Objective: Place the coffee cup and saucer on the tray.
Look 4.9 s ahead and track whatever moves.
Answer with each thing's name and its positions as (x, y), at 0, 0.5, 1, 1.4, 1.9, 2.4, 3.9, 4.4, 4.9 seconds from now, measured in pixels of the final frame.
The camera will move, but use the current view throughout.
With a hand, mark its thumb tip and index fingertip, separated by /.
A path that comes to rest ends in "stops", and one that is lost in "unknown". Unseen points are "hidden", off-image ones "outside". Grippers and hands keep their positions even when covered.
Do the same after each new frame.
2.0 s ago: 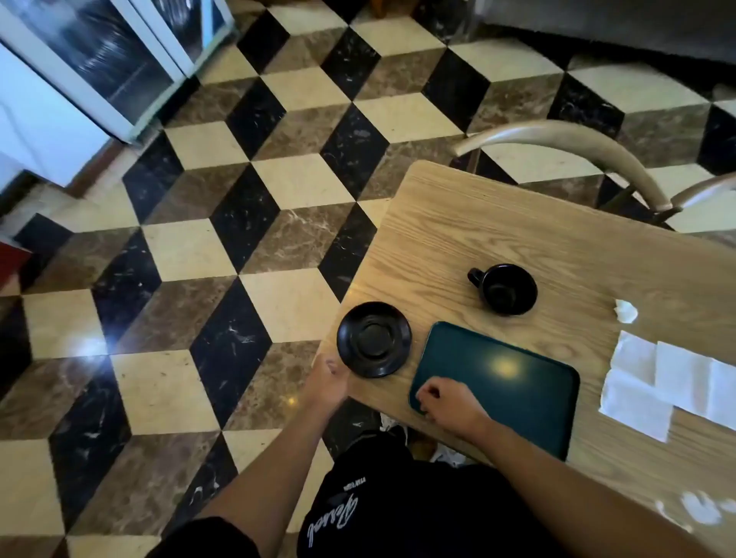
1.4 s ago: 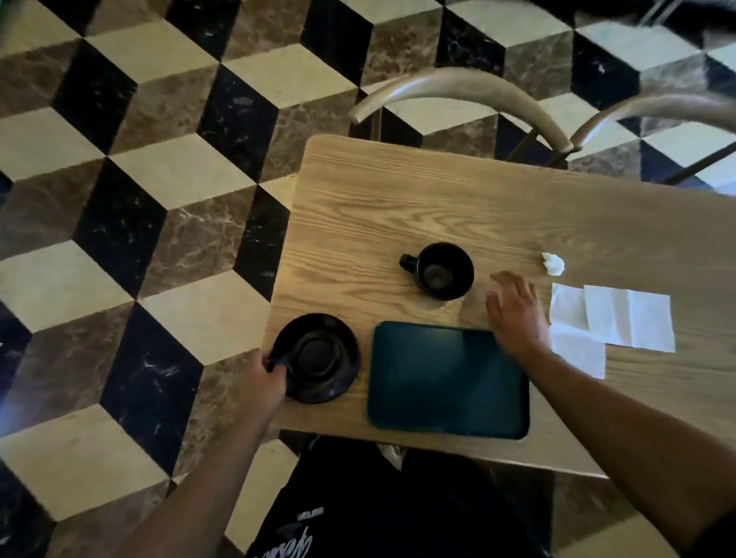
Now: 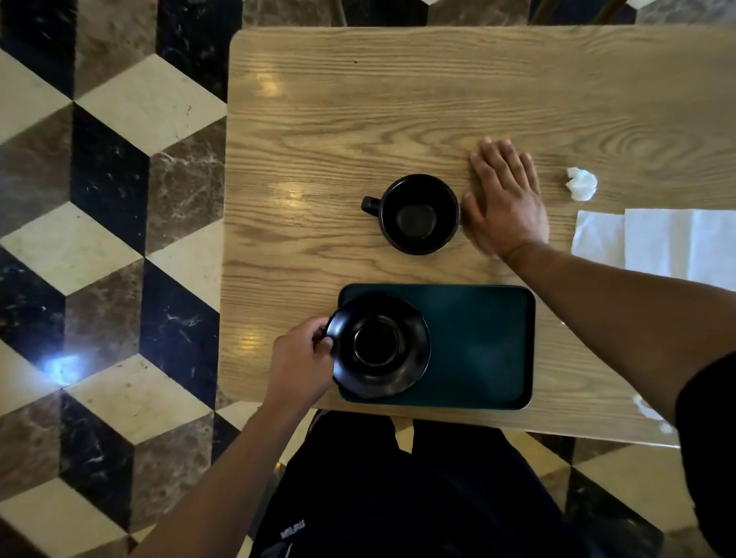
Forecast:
black saucer: (377, 344) (383, 345) (384, 353) (384, 359) stops
black coffee cup: (419, 214) (419, 214) (419, 214) (419, 214) (419, 214) (419, 214) (459, 260) (462, 329) (459, 322)
left hand: (325, 338)/(340, 324) (334, 338)/(335, 318) (335, 352)/(336, 338) (336, 356)/(337, 342) (326, 329)/(320, 311) (336, 257)/(327, 224) stops
right hand: (473, 191)/(483, 150) (473, 191)/(482, 151) (473, 191)/(483, 150) (473, 192)/(483, 151) (473, 193)/(483, 152) (473, 192)/(482, 153) (439, 307)/(494, 213) (432, 364)/(497, 293) (426, 360)/(496, 287)

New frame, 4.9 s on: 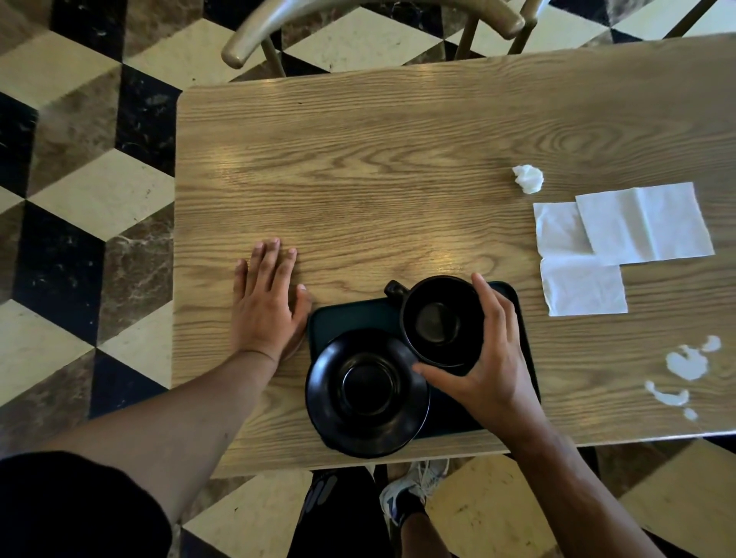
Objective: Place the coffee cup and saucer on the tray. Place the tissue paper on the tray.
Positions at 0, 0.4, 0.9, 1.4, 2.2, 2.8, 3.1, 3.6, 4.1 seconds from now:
white tissue sheet: (644, 223) (644, 223) (644, 223) (636, 215) (579, 275) (484, 399) (478, 387) (474, 385) (462, 387)
right hand: (416, 370)/(474, 273) (412, 371)/(473, 271) (576, 277)/(570, 268) (644, 233)/(644, 232) (618, 303)/(630, 302) (491, 369)/(489, 360) (497, 363)/(495, 356) (504, 362)/(506, 349) (478, 386)/(479, 365)

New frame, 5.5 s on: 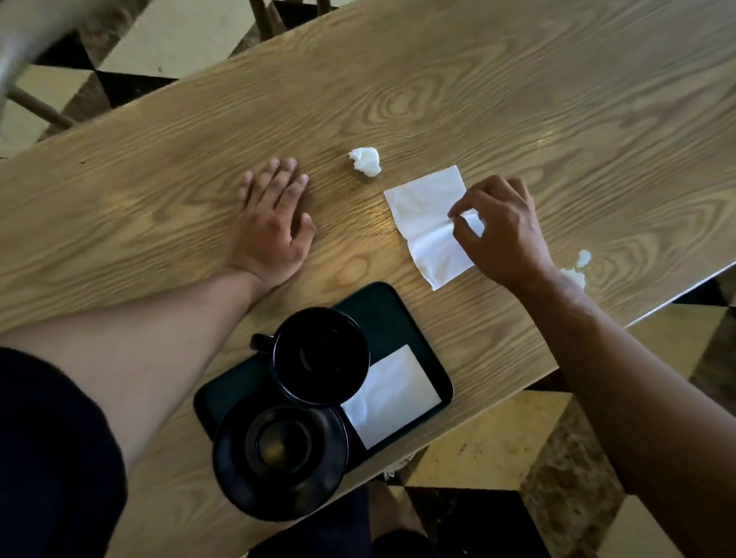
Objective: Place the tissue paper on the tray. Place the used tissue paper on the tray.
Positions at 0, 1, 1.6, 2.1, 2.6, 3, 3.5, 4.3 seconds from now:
white tissue sheet: (435, 225) (377, 418) (384, 401) stops
crumpled tissue ball: (366, 161) (366, 161) (366, 161) (366, 161) (365, 200) (375, 328) (381, 342) (381, 332)
right hand: (464, 220)/(456, 214) (389, 367)/(379, 367) (401, 354)/(394, 335) (385, 196)/(387, 174) (371, 205)/(368, 189) (387, 331)/(376, 312) (398, 336)/(372, 323) (395, 368)/(380, 357)

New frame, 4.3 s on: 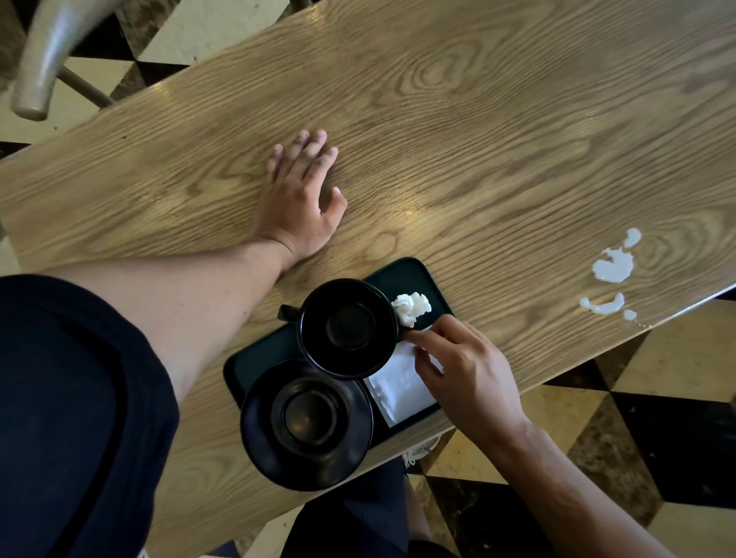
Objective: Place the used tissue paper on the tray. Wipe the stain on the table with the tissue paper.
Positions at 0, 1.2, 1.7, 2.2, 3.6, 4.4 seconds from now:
white tissue sheet: (400, 385) (574, 308) (718, 247) (721, 230) (628, 247) (635, 300)
left hand: (333, 188)/(327, 150) (337, 180)/(332, 154) (531, 197)/(533, 147) (531, 193)/(532, 146) (528, 189)/(530, 144) (525, 190)/(532, 144)
right hand: (423, 346)/(407, 335) (598, 306)/(600, 293) (714, 256)/(731, 240) (690, 242)/(707, 233) (616, 244)/(605, 243) (623, 313)/(627, 305)

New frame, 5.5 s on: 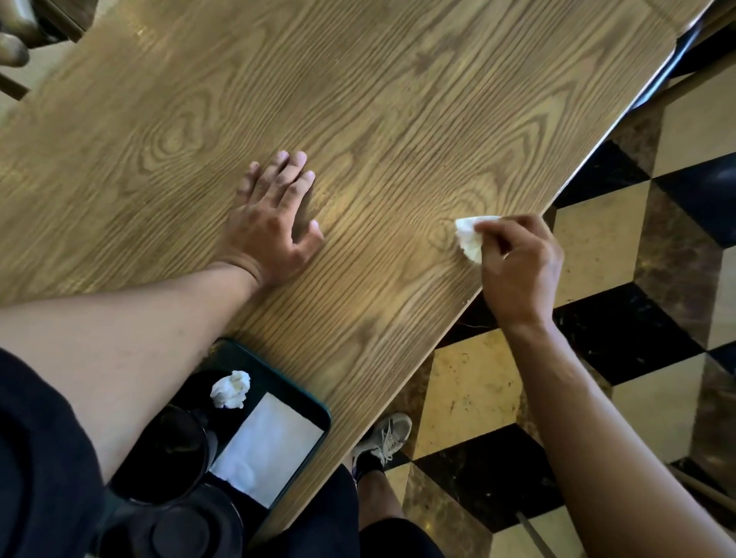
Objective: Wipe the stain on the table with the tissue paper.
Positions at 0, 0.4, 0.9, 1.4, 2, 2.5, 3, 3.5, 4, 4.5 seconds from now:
white tissue sheet: (473, 236) (395, 341) (440, 274) (455, 207) (452, 221) (351, 354) (352, 374) (359, 326) (403, 262) (458, 293)
left hand: (313, 220)/(302, 172) (312, 219)/(302, 172) (313, 220)/(301, 170) (312, 218)/(302, 171) (314, 218)/(302, 171) (314, 218)/(302, 172) (314, 220)/(302, 172) (316, 221)/(304, 174) (316, 220)/(302, 173) (370, 288)/(333, 259)
right hand: (487, 233)/(482, 227) (383, 349)/(394, 342) (438, 257)/(438, 257) (469, 196)/(462, 190) (455, 222)/(453, 208) (366, 341)/(374, 347) (362, 374)/(361, 374) (378, 338)/(368, 338) (414, 262)/(410, 255) (466, 292)/(459, 285)

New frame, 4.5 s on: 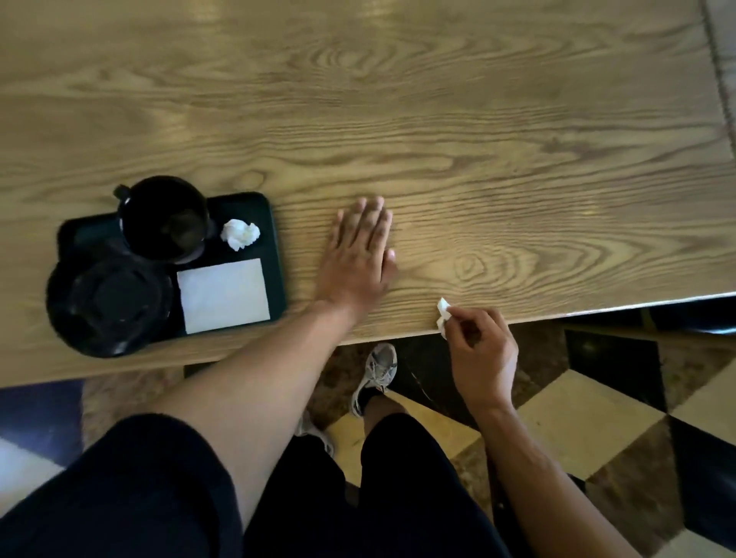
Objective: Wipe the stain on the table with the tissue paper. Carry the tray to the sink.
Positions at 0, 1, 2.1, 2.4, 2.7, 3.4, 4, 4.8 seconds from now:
black saucer: (109, 299) (109, 299) (109, 299) (109, 299) (109, 299) (109, 299) (126, 298) (63, 330)
black coffee cup: (163, 219) (163, 219) (163, 219) (163, 219) (163, 219) (163, 219) (177, 220) (102, 245)
dark teal tray: (173, 270) (173, 270) (173, 270) (173, 270) (173, 270) (176, 267) (186, 271) (130, 296)
white tissue sheet: (223, 296) (223, 296) (223, 296) (223, 296) (223, 296) (223, 296) (234, 297) (182, 321)
white tissue sheet: (444, 316) (256, 216) (256, 216) (256, 216) (256, 216) (256, 216) (265, 220) (211, 234)
crumpled tissue ball: (239, 234) (239, 234) (239, 234) (239, 234) (239, 234) (239, 234) (250, 231) (192, 250)
left hand: (387, 257)/(381, 218) (296, 368)/(294, 328) (151, 391)/(149, 410) (111, 383)/(102, 400) (81, 351)/(82, 365) (58, 275)/(79, 273) (80, 276)/(96, 274) (13, 307)/(29, 307)
right hand: (450, 320)/(450, 309) (275, 221)/(260, 208) (284, 375)/(300, 376) (267, 358)/(275, 371) (269, 338)/(277, 350) (286, 243)/(272, 248) (283, 250)/(279, 247) (233, 266)/(227, 262)

